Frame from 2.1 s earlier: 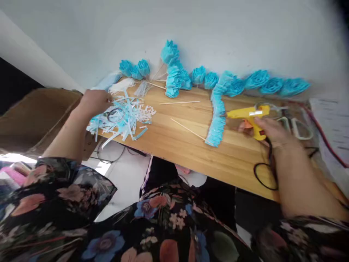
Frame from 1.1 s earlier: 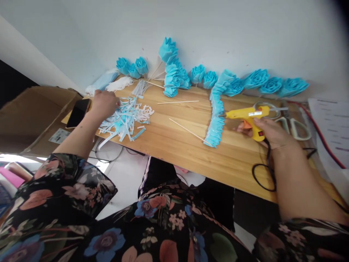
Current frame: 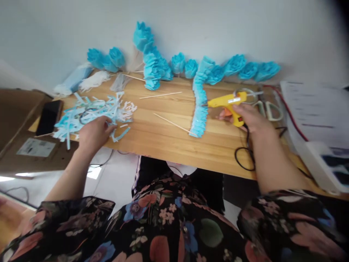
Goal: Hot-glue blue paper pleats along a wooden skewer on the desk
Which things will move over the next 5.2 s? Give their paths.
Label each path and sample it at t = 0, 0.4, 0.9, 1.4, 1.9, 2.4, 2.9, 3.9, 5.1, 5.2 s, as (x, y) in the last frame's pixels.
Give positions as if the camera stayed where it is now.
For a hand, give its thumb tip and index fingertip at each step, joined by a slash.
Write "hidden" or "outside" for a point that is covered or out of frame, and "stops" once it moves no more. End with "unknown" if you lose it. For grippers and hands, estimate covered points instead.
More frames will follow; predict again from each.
yellow hot glue gun: (231, 103) (230, 100) (238, 96) (237, 96) (236, 96) (237, 96) (232, 98) (230, 99) (236, 102) (238, 101)
left hand: (115, 125)/(112, 124) (133, 104)/(135, 102) (180, 96)/(178, 99) (164, 95)/(164, 93) (169, 97)/(167, 99) (167, 120)/(164, 117) (167, 118)/(166, 115) (170, 121)/(170, 116) (168, 108)/(166, 111) (167, 107)/(165, 110)
right hand: (224, 105)/(226, 113) (224, 98)/(225, 104) (235, 90)/(229, 99) (233, 91)/(228, 99) (233, 90)/(226, 98) (235, 85)/(226, 98) (225, 92)/(223, 104) (221, 97)/(220, 108) (231, 97)/(225, 105) (234, 96)/(226, 102)

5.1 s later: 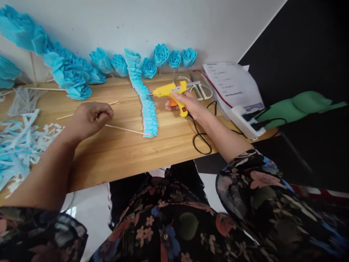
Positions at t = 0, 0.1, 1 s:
left hand: (108, 117)/(109, 120) (107, 116)/(109, 119) (100, 104)/(107, 107)

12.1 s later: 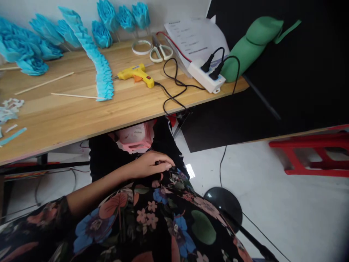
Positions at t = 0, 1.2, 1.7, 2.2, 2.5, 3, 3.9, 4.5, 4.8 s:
yellow hot glue gun: (136, 74) (136, 74) (136, 74) (136, 74) (136, 74) (138, 71) (115, 40) (118, 41) (111, 47)
left hand: (173, 166)/(174, 169) (164, 159)/(166, 163) (163, 158)/(165, 162) (108, 145)/(124, 143) (83, 110)/(97, 110) (93, 102)/(99, 97) (100, 103)/(102, 99) stops

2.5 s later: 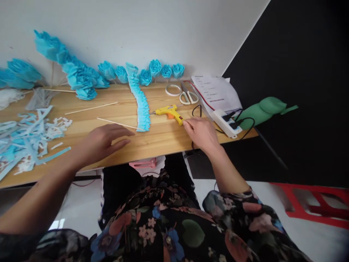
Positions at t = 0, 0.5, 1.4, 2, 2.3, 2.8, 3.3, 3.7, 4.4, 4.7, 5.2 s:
yellow hot glue gun: (170, 111) (169, 108) (163, 90) (165, 91) (161, 96) (158, 103) (164, 101) (166, 118) (165, 121) stops
left hand: (130, 141)/(134, 138) (125, 126)/(129, 121) (131, 128)/(132, 124) (130, 129)/(131, 125) (129, 128)/(131, 124) (129, 128)/(131, 124) (120, 117)/(126, 118) (115, 118)/(121, 122) (127, 128)/(128, 129) (126, 127)/(126, 130) (125, 125)/(125, 130)
right hand: (184, 123)/(184, 130) (176, 113)/(175, 111) (162, 92)/(163, 98) (164, 87)/(167, 102) (161, 98)/(163, 111) (158, 109)/(161, 117) (159, 106)/(163, 115) (160, 126)/(162, 129) (163, 126)/(165, 135) stops

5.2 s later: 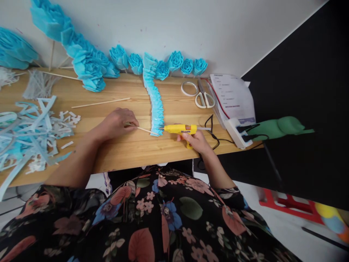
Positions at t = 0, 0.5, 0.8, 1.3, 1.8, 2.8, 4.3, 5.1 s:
yellow hot glue gun: (183, 130) (183, 130) (183, 130) (182, 130) (190, 123) (183, 123) (180, 126) (192, 118)
right hand: (179, 133)/(177, 140) (178, 134)/(177, 141) (178, 134)/(177, 141) (179, 133)/(177, 141) (195, 123)/(181, 131) (178, 128)/(179, 133) (176, 131)/(178, 137) (185, 127)/(185, 122)

